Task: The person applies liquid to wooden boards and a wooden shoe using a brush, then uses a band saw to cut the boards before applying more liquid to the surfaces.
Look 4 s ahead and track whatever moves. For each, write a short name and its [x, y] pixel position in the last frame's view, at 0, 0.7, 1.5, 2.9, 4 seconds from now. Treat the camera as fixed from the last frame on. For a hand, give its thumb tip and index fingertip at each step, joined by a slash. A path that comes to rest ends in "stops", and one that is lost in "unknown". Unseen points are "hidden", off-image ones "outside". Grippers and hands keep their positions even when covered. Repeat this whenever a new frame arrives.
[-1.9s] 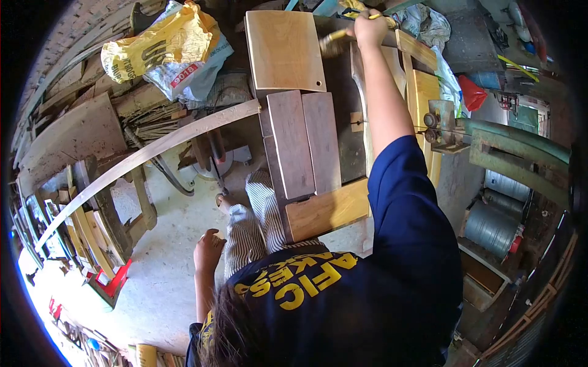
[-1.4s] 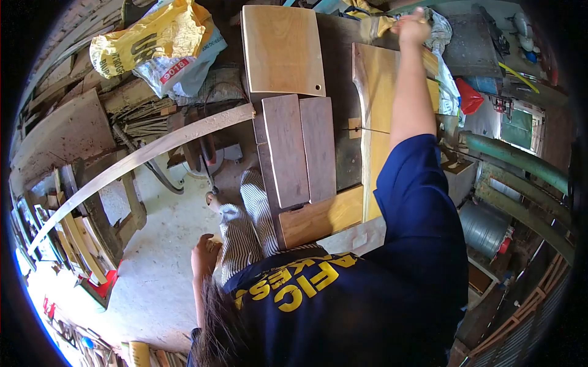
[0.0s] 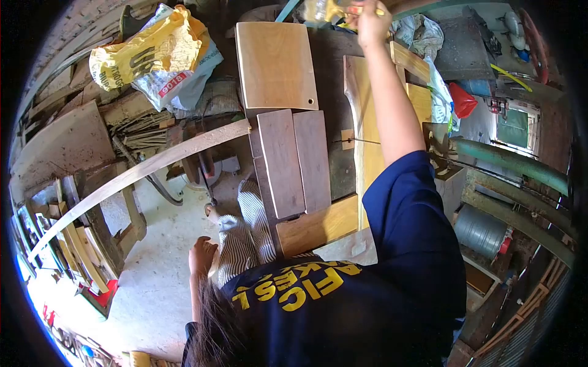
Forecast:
yellow-handled paintbrush: [336, 9] [309, 123] [328, 346] [464, 230] [448, 216]
small clear plastic cup: [214, 260] [210, 278] [297, 326] [360, 267] [365, 274]
left hand: [216, 247]/[208, 240] [203, 266]/[183, 261] [295, 336]/[290, 335] [358, 275]/[349, 277] [370, 274]/[358, 274]
right hand: outside/[360, 2] [328, 90]/[325, 111] [332, 345]/[330, 342] [473, 228]/[465, 228] [456, 215]/[448, 214]

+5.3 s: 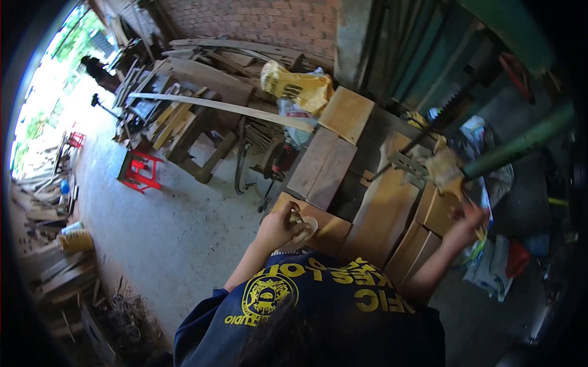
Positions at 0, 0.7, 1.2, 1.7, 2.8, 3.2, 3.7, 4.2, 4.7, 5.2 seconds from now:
yellow-handled paintbrush: [454, 186] [462, 218] [445, 212] [533, 210] hidden hidden hidden outside hidden hidden
small clear plastic cup: [303, 228] [314, 225] [319, 229] [318, 229] [305, 229] [302, 232] [293, 230] [296, 227] [294, 197] [298, 198]
left hand: [307, 227]/[296, 210] [321, 219]/[311, 202] [325, 218]/[318, 201] [325, 222]/[317, 205] [314, 219]/[303, 203] [310, 219]/[299, 203] [299, 214]/[287, 201] [304, 222]/[294, 204] [296, 204]/[289, 189] [298, 208]/[290, 193]
right hand: [485, 209]/[474, 204] [481, 230]/[472, 232] [456, 217]/[451, 224] [534, 251]/[527, 250] unknown

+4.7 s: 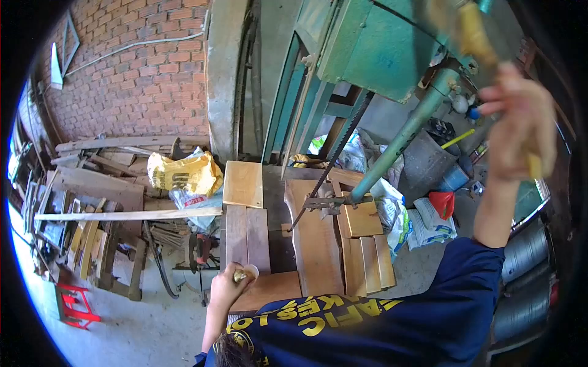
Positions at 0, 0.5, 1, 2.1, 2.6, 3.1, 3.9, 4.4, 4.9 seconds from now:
yellow-handled paintbrush: [480, 44] [493, 46] [436, 69] hidden hidden hidden [432, 163] [382, 150] [398, 153]
small clear plastic cup: [247, 274] [251, 273] [251, 273] [245, 272] [249, 271] [247, 271] [235, 278] [225, 275] [232, 275]
left hand: [252, 279]/[239, 270] [256, 281]/[242, 272] [256, 282]/[242, 273] [248, 279]/[234, 268] [253, 282]/[239, 269] [250, 283]/[239, 271] [236, 291]/[230, 277] [223, 289]/[216, 275] [232, 288]/[225, 274]
right hand: [518, 100]/[497, 79] [541, 106]/[515, 80] [535, 53]/[502, 47] unknown

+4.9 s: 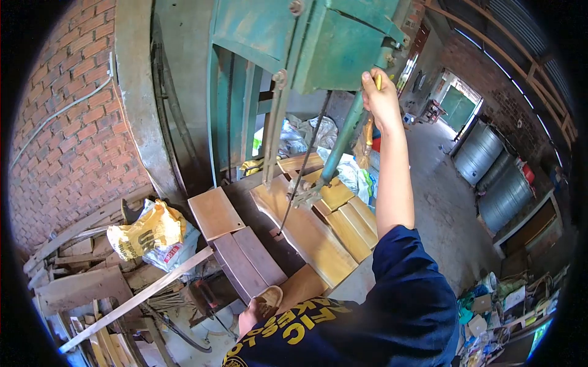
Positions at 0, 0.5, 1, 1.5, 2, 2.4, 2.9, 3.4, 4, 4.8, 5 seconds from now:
yellow-handled paintbrush: [369, 131] [369, 130] [398, 118] [413, 87] [407, 78] [403, 78] [402, 76] [399, 77] [406, 94] [410, 109] [408, 138]
small clear plastic cup: [268, 299] [281, 294] [305, 282] [312, 274] [314, 273] [317, 272] [313, 275] [309, 273] [308, 280] stops
left hand: [277, 310]/[261, 303] [291, 307]/[277, 300] [307, 289]/[297, 284] [309, 278]/[297, 279] [311, 275]/[301, 277] [318, 276]/[306, 278] [314, 280]/[301, 280] [307, 276]/[294, 275] [306, 284]/[294, 285] stops
right hand: [364, 73]/[367, 82] [363, 72]/[364, 81] [403, 71]/[401, 67] [410, 47]/[410, 36] [405, 43]/[405, 34] [398, 40]/[401, 33] [398, 42]/[403, 32] [397, 42]/[401, 33] [393, 57]/[402, 37] [403, 74]/[400, 62] [405, 105]/[400, 99]

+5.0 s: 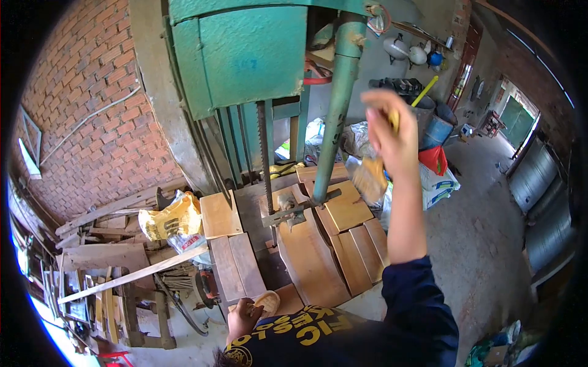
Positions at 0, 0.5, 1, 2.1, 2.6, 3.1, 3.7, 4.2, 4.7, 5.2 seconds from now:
yellow-handled paintbrush: [375, 165] [256, 283] hidden hidden hidden hidden hidden hidden hidden hidden
small clear plastic cup: [266, 304] [259, 301] [254, 308] [264, 304] [316, 290] [361, 272] [351, 273] [352, 274] [353, 270] [356, 270]
left hand: [262, 308]/[251, 304] [265, 313]/[242, 296] [261, 314]/[242, 297] [259, 315]/[248, 305] [351, 287]/[343, 280] [350, 193]/[348, 172] [370, 14]/outside [367, 15]/outside [362, 144]/[360, 124] outside
right hand: [369, 109]/[363, 100] [277, 263]/[273, 275] [252, 300]/[252, 296] [267, 299]/[268, 298] [348, 279]/[346, 277] [368, 259]/[364, 261] [359, 261]/[356, 263] [358, 259]/[356, 262] [358, 251]/[356, 254] [361, 258]/[360, 261]

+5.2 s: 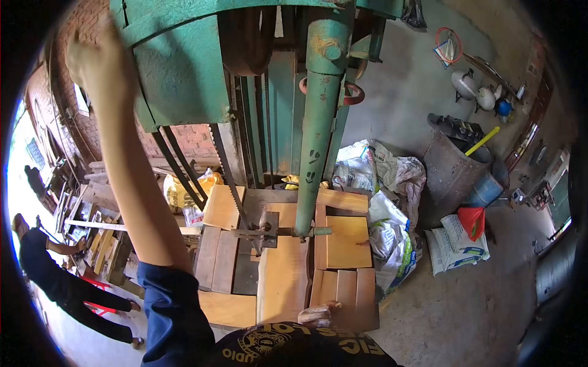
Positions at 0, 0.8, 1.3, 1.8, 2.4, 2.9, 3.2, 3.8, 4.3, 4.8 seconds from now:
yellow-handled paintbrush: hidden hidden hidden hidden [286, 310] [243, 293] [208, 276] [200, 246] [236, 203] [225, 188]
small clear plastic cup: [316, 315] [317, 308] [318, 310] [296, 315] [259, 311] [213, 301] [194, 300] [190, 293] [194, 291] [202, 291]
left hand: [119, 16]/[90, 23] [114, 49]/[133, 37] [75, 81]/[99, 49] [290, 327]/[293, 302] [266, 324]/[260, 317] [222, 312]/[219, 309] [195, 311]/[191, 306] [188, 307]/[185, 300] [190, 306]/[185, 299] [197, 305]/[193, 297]
right hand: [327, 306]/[326, 307] [321, 306]/[324, 301] [323, 310]/[323, 304] [308, 307]/[311, 307] [284, 313]/[286, 309] [254, 294]/[251, 290] [213, 272]/[211, 271] [203, 237]/[202, 239] [239, 193]/[238, 194] [219, 195]/[220, 196]

